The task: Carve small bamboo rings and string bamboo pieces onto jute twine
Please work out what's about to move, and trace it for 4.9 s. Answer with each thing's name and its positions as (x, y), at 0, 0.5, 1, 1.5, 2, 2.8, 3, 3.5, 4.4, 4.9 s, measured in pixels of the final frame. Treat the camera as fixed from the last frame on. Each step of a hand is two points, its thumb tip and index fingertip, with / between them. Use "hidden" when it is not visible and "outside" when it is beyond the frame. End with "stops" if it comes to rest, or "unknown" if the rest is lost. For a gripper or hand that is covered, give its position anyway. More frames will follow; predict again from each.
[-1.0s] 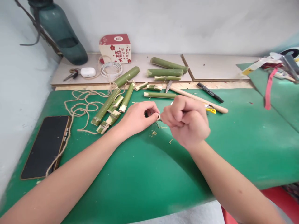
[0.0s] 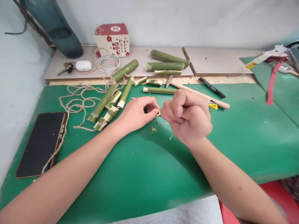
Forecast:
small bamboo ring: (158, 113) (156, 111) (154, 109) (152, 107) (151, 109) (154, 103) (152, 104) (152, 108) (151, 101) (152, 99)
wooden-handled carving knife: (160, 116) (170, 112) (177, 110) (183, 108) (187, 107) (186, 106) (182, 107) (176, 110) (175, 111) (174, 110)
left hand: (157, 111)/(157, 114) (157, 112)/(156, 114) (156, 112)/(156, 114) (157, 95)/(157, 101) (162, 100)/(152, 100) (159, 109)/(157, 97) (161, 110)/(157, 97) (160, 100)/(156, 99) (153, 106)/(155, 95) (152, 102)/(153, 98)
right hand: (176, 111)/(191, 119) (171, 118)/(181, 122) (171, 118)/(181, 121) (200, 80)/(207, 89) (197, 82)/(206, 89) (200, 88)/(206, 89) (196, 91)/(200, 92) (190, 95)/(192, 95) (187, 96)/(189, 94) (188, 88)/(190, 93)

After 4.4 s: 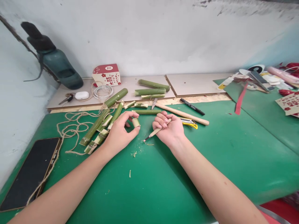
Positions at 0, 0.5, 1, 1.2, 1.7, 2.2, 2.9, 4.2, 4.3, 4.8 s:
wooden-handled carving knife: (157, 130) (157, 129) (156, 129) (156, 129) (156, 130) (156, 130) (157, 130) (158, 129) (159, 127) (163, 111)
left hand: (138, 127)/(138, 117) (136, 124)/(137, 120) (133, 116)/(138, 120) (133, 117)/(136, 128) (139, 124)/(139, 119) (141, 124)/(140, 121) (140, 125)/(140, 118) (138, 125)/(140, 125) (139, 126)/(140, 126) (138, 128)/(142, 123)
right hand: (165, 117)/(168, 115) (167, 110)/(168, 114) (163, 109)/(167, 115) (162, 109)/(166, 114) (161, 110)/(165, 114) (162, 111)/(165, 114) (162, 110)/(166, 113) (164, 105)/(165, 106) (163, 107)/(164, 103) (179, 97)/(167, 103)

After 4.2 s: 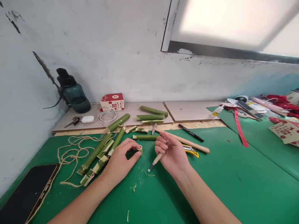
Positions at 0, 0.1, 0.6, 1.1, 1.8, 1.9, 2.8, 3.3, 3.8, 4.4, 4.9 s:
wooden-handled carving knife: (158, 157) (159, 155) (162, 140) (166, 149) (160, 140) (159, 140) (156, 140) (153, 144) stops
left hand: (138, 151)/(140, 152) (139, 152)/(140, 153) (138, 154)/(142, 149) (139, 152)/(143, 148) (137, 150)/(145, 145) (138, 150)/(145, 145) (139, 152)/(145, 147) stops
right hand: (163, 132)/(164, 134) (162, 134)/(162, 131) (176, 127)/(166, 131) (156, 138)/(151, 144) (151, 138)/(151, 134) (151, 138)/(152, 134) (148, 139)/(153, 141) (144, 145)/(149, 147) stops

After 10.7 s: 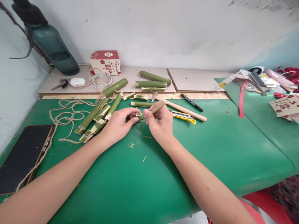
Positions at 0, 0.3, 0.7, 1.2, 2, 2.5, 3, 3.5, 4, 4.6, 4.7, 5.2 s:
small bamboo ring: (139, 116) (140, 116) (139, 116) (139, 116) (138, 118) (135, 117) (135, 116) (133, 114) (135, 112) (135, 112) stops
wooden-handled carving knife: (154, 110) (155, 110) (154, 110) (155, 109) (166, 104) (162, 104) (156, 104) (151, 96) (150, 96) (151, 100) stops
left hand: (138, 118)/(142, 113) (138, 118)/(142, 113) (138, 118)/(142, 113) (138, 118)/(142, 112) (138, 119)/(139, 116) (139, 119)/(134, 118) (143, 115)/(141, 117) (139, 117)/(138, 113) (134, 112)/(139, 109) (135, 113)/(139, 109) (135, 113)/(139, 110) (137, 114)/(139, 114)
right hand: (144, 109)/(150, 113) (144, 110)/(150, 112) (144, 110)/(149, 113) (145, 109)/(150, 112) (159, 99)/(163, 103) (156, 98)/(159, 103) (150, 97)/(153, 102) (148, 91)/(148, 95) (147, 90)/(148, 97) (146, 98)/(147, 103) stops

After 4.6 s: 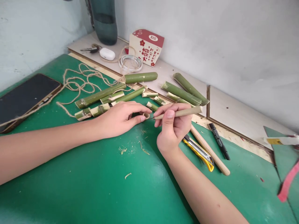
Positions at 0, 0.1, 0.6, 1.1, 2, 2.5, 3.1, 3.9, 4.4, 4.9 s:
wooden-handled carving knife: (176, 114) (175, 114) (176, 114) (177, 114) (174, 114) (161, 112) (165, 113) (172, 115) (173, 117) (169, 114)
left hand: (146, 117)/(153, 114) (146, 117)/(152, 115) (148, 120)/(149, 120) stops
right hand: (170, 108)/(167, 115) (170, 110)/(168, 115) (173, 108)/(169, 115) (172, 110)/(169, 116) (163, 112)/(162, 115) (155, 111)/(155, 114) (155, 112)/(155, 115) (162, 112)/(161, 115) (163, 114)/(162, 117) (159, 112)/(158, 115)

